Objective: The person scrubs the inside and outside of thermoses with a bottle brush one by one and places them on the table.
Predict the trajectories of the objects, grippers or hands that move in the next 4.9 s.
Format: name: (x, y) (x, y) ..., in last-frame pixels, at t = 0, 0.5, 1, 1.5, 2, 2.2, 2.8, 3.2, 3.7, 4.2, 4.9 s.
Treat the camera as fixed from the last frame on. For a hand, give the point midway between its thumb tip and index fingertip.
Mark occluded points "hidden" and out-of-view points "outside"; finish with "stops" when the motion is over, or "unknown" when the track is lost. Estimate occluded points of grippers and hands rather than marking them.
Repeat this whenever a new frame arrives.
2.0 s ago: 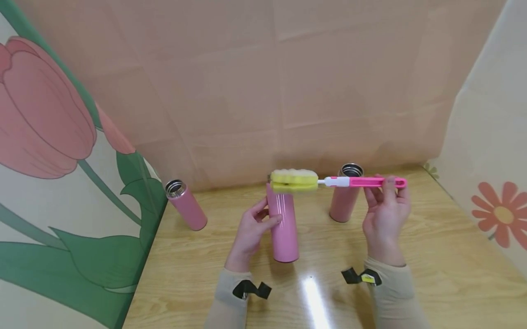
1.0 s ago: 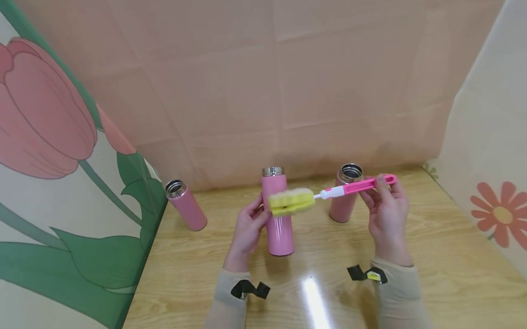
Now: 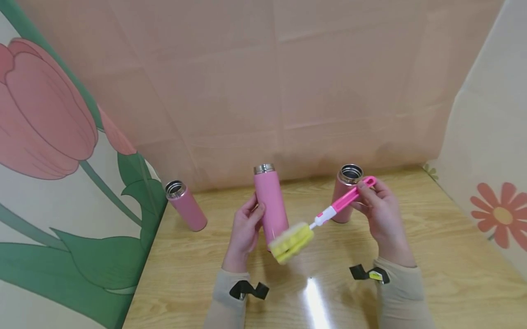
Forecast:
bottle brush with yellow sponge and pink handle: (325, 216) (333, 192) (332, 187) (338, 184) (338, 184) (335, 189) (327, 215) (325, 223) (327, 220) (335, 190) (333, 186)
pink thermos with steel rim: (273, 207) (273, 209) (278, 215) (283, 216) (281, 214) (279, 212) (274, 209) (273, 208) (273, 208) (278, 214) (281, 219)
left hand: (273, 197) (274, 197) (284, 202) (287, 203) (283, 201) (281, 201) (276, 199) (274, 197) (274, 197) (279, 201) (288, 205)
right hand: (368, 183) (386, 177) (391, 177) (398, 177) (396, 176) (393, 177) (370, 182) (363, 185) (366, 183) (392, 177) (393, 178)

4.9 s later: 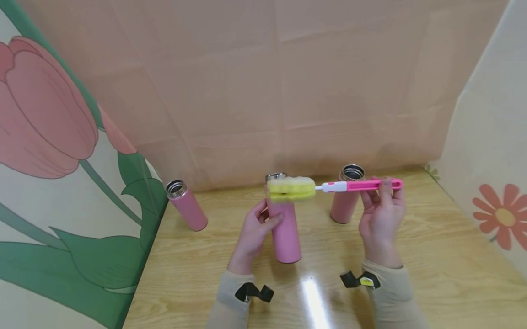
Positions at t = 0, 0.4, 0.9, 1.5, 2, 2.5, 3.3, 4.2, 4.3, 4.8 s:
bottle brush with yellow sponge and pink handle: (335, 186) (339, 185) (339, 185) (332, 200) (330, 216) (332, 222) (332, 219) stops
pink thermos with steel rim: (282, 219) (281, 216) (282, 217) (277, 212) (271, 207) (269, 207) (266, 200) stops
left hand: (290, 205) (287, 202) (285, 202) (278, 199) (272, 196) (271, 195) (265, 189) stops
right hand: (396, 179) (401, 178) (400, 178) (387, 179) (375, 183) (376, 186) (379, 192) stops

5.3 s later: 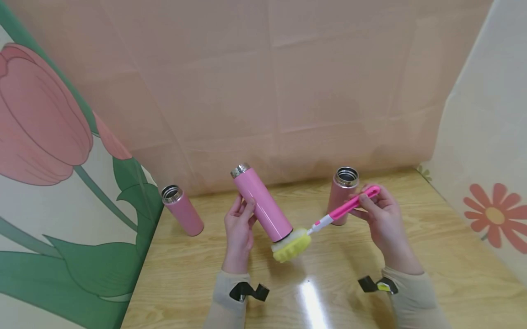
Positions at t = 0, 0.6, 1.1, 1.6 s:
bottle brush with yellow sponge and pink handle: (328, 218) (330, 217) (356, 202) (377, 190)
left hand: (258, 193) (259, 193) (260, 194) (269, 196)
right hand: (370, 194) (371, 193) (405, 186) (441, 185)

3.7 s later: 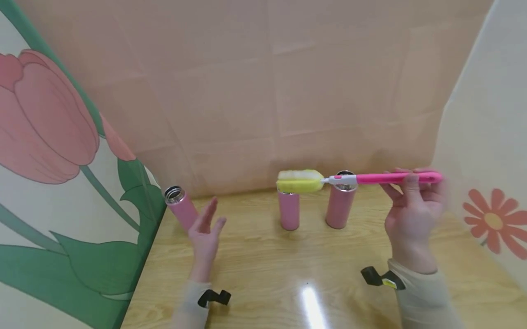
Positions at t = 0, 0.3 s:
bottle brush with yellow sponge and pink handle: (357, 179) (318, 169)
left hand: (229, 208) (180, 209)
right hand: (423, 172) (380, 155)

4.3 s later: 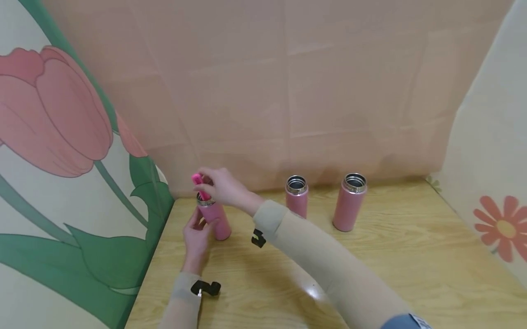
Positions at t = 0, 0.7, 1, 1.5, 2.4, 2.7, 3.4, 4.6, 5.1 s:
bottle brush with yellow sponge and pink handle: hidden (238, 202) (233, 205) (236, 209) (251, 211) (269, 213) (293, 213) (325, 224) (317, 212)
pink thermos with steel rim: hidden (232, 224) (232, 225) (236, 228) (244, 230) (254, 232) (265, 229) (266, 242) (266, 231)

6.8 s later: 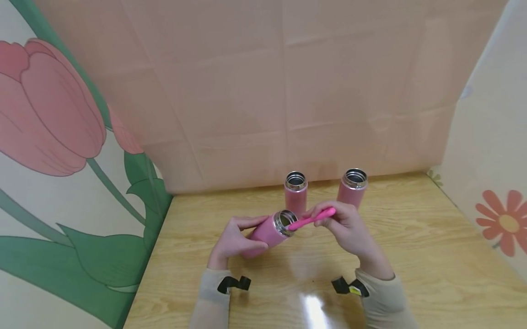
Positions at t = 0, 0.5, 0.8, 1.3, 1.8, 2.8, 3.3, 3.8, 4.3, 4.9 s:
bottle brush with yellow sponge and pink handle: (288, 228) (298, 217) (314, 208) (320, 208) (316, 229) (288, 216) (295, 217) (308, 211) (325, 205) (327, 201)
pink thermos with steel rim: (268, 233) (268, 231) (268, 227) (265, 227) (265, 235) (269, 223) (270, 233) (268, 232) (267, 224) (268, 221)
right hand: (323, 219) (338, 203) (357, 190) (365, 194) (364, 228) (322, 204) (331, 199) (350, 192) (371, 187) (375, 184)

